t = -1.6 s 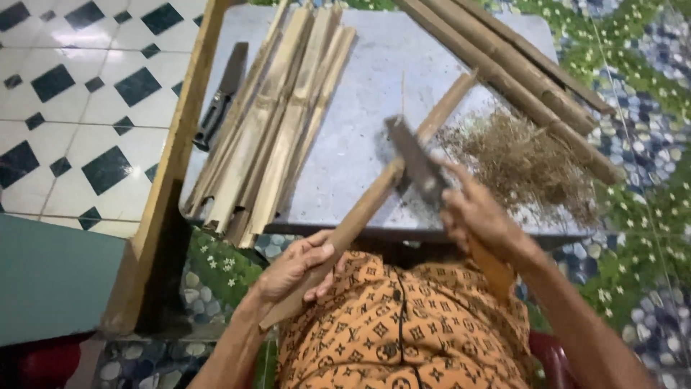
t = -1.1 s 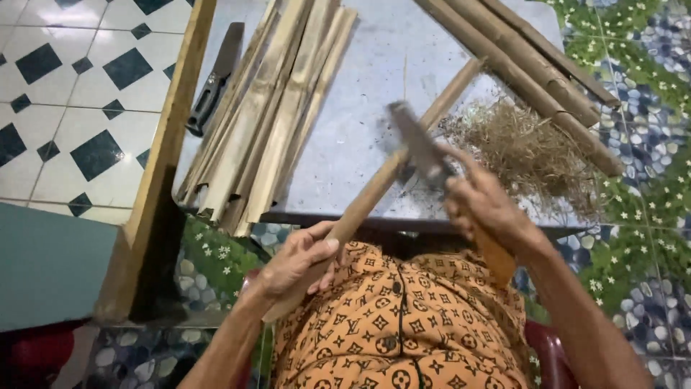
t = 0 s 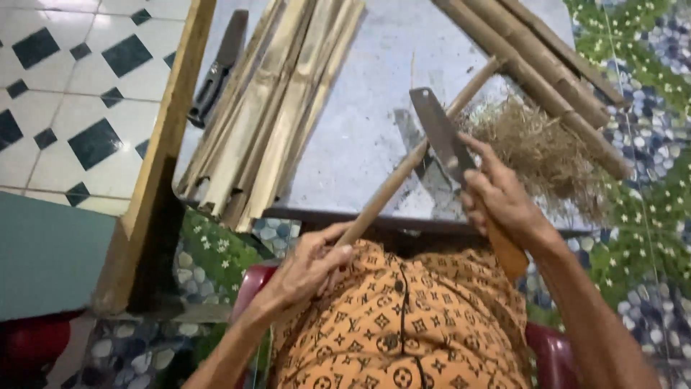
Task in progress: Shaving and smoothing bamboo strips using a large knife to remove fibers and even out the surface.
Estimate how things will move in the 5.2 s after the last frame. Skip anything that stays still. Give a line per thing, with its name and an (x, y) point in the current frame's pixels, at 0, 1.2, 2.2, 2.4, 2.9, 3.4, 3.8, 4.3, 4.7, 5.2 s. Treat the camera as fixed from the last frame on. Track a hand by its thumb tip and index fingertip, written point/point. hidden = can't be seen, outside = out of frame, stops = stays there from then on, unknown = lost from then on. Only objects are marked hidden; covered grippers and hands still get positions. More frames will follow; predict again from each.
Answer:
split bamboo strip: (393, 184) (391, 190) (379, 189) stops
large knife with orange wooden handle: (462, 173) (426, 208) (435, 200) (455, 181) (439, 199) (440, 186) (420, 206) (428, 196) (418, 204) (444, 183)
left hand: (348, 254)/(363, 226) (353, 252)/(362, 220) (337, 235)/(360, 226) (338, 232)/(362, 224) (339, 234)/(363, 227) (345, 235)/(366, 224) stops
right hand: (469, 174)/(462, 135) (438, 209)/(420, 173) (446, 203)/(434, 165) (465, 179)/(461, 141) (450, 198)/(439, 162) (442, 213)/(438, 171) (429, 232)/(425, 190) (436, 217)/(427, 183) (429, 225)/(419, 187) (445, 203)/(440, 166)

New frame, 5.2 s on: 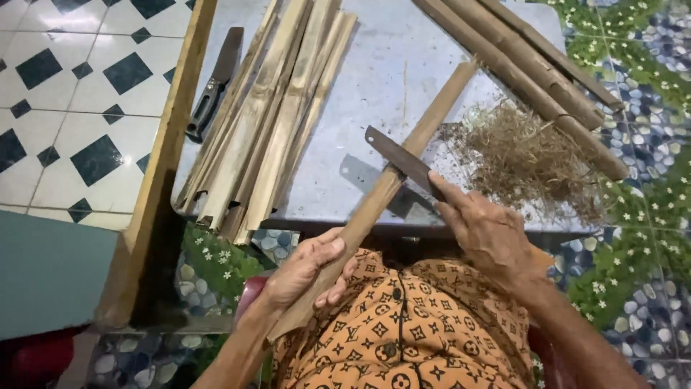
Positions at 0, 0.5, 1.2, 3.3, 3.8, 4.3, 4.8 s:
split bamboo strip: (376, 200) (377, 201) (374, 199) hidden hidden hidden (371, 183)
large knife with orange wooden handle: (441, 190) (426, 200) (449, 180) (446, 192) (440, 203) (426, 214) (403, 236)
right hand: (442, 211)/(436, 174) (436, 215)/(421, 178) (456, 196)/(448, 165) (450, 208)/(442, 174) (443, 217)/(434, 184) (439, 243)/(436, 235) (417, 250)/(410, 215)

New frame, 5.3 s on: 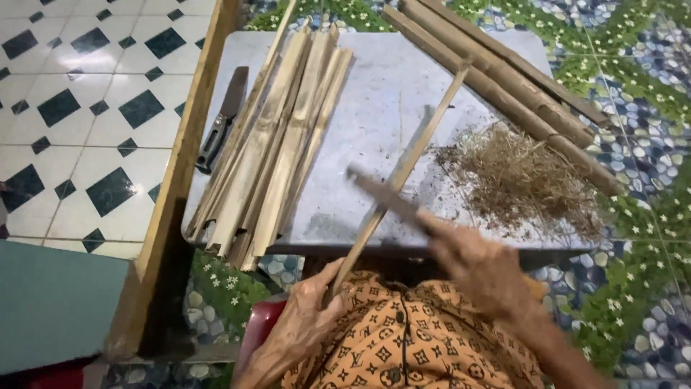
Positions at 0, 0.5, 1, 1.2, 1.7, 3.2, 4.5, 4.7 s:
split bamboo strip: (378, 214) (376, 225) (377, 228) (373, 233) (372, 233) (411, 224) (385, 240) (378, 245)
large knife with orange wooden handle: (430, 225) (420, 232) (412, 237) (425, 220) (431, 216) (488, 217) (454, 231) (434, 228)
left hand: (334, 282)/(357, 269) (344, 289)/(355, 249) (346, 291)/(363, 259) (346, 290)/(362, 257) (343, 293)/(362, 264) (341, 316)/(364, 277) (352, 298)/(373, 273) (348, 294)/(368, 269)
right hand: (438, 246)/(429, 214) (428, 256)/(420, 223) (425, 254)/(418, 218) (430, 240)/(426, 206) (432, 240)/(422, 207) (485, 227)/(465, 225) (457, 236)/(448, 212) (440, 249)/(432, 218)

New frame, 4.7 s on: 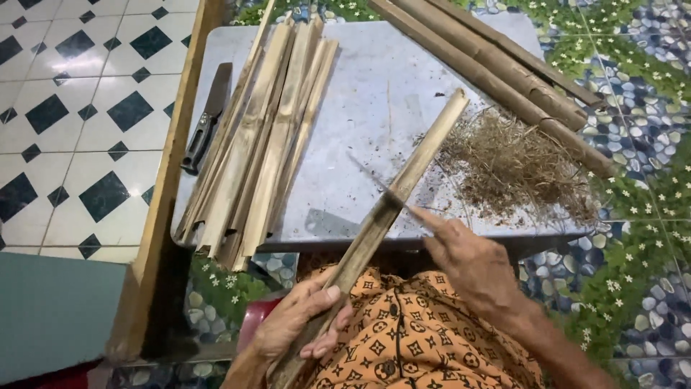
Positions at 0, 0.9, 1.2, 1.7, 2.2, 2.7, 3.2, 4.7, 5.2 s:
large knife with orange wooden handle: (423, 219) (410, 245) (404, 237) (412, 232) (444, 212) (431, 246) (430, 238) (529, 141) (603, 91)
right hand: (431, 241)/(421, 209) (420, 262)/(409, 226) (414, 262)/(406, 229) (422, 255)/(412, 219) (447, 230)/(442, 199) (436, 272)/(429, 237) (442, 254)/(433, 219) (521, 164)/(514, 127) (599, 91)/(600, 65)

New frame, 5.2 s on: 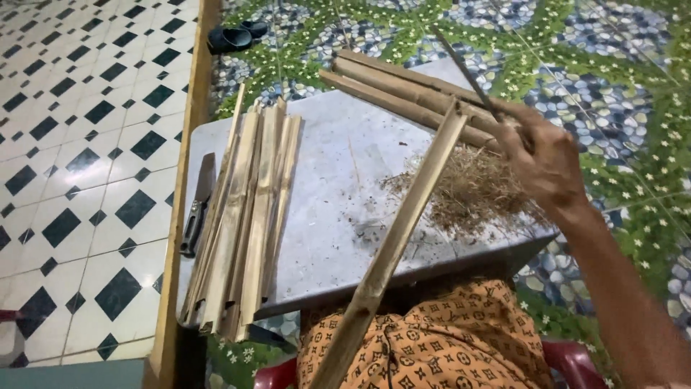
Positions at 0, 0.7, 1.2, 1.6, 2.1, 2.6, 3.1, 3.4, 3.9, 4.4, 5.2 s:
split bamboo strip: hidden (392, 248) (315, 240) (196, 221) (275, 189) (321, 226) (337, 232) (338, 225) (349, 231) (348, 244) (359, 252)
large knife with orange wooden handle: (502, 121) (536, 135) (528, 177) (461, 216) (470, 225) (384, 275) (387, 270) (390, 267) (395, 249) (390, 257) (420, 216)
right hand: (498, 123)/(494, 102) (512, 134)/(512, 143) (513, 162)/(504, 168) (447, 205)/(435, 209) (467, 241)/(441, 230) (402, 299)/(390, 255) (406, 291)/(387, 255) (403, 283)/(387, 252) (411, 263)/(404, 250) (401, 272)/(389, 238) (431, 234)/(421, 202)

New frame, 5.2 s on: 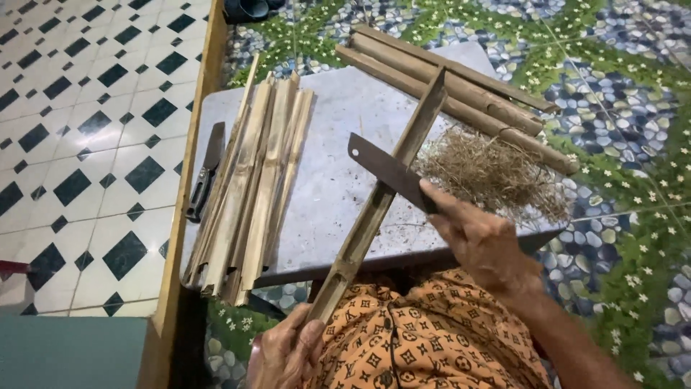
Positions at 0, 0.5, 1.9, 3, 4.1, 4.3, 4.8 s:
split bamboo strip: (364, 229) (360, 249) (328, 234) (341, 237) (348, 234) (350, 230) (342, 238)
large knife with orange wooden handle: (428, 198) (446, 190) (438, 244) (396, 254) (370, 263) (379, 232) (405, 211)
left hand: (320, 313)/(330, 325) (311, 334)/(322, 344) (283, 332)/(294, 330) (299, 326)/(309, 341) (269, 330)/(300, 325) (307, 314)/(324, 299) (308, 354)/(312, 310)
right hand: (438, 216)/(431, 183) (450, 208)/(447, 172) (446, 262)/(435, 227) (407, 267)/(392, 237) (381, 280)/(365, 245) (387, 250)/(377, 214) (415, 222)/(394, 193)

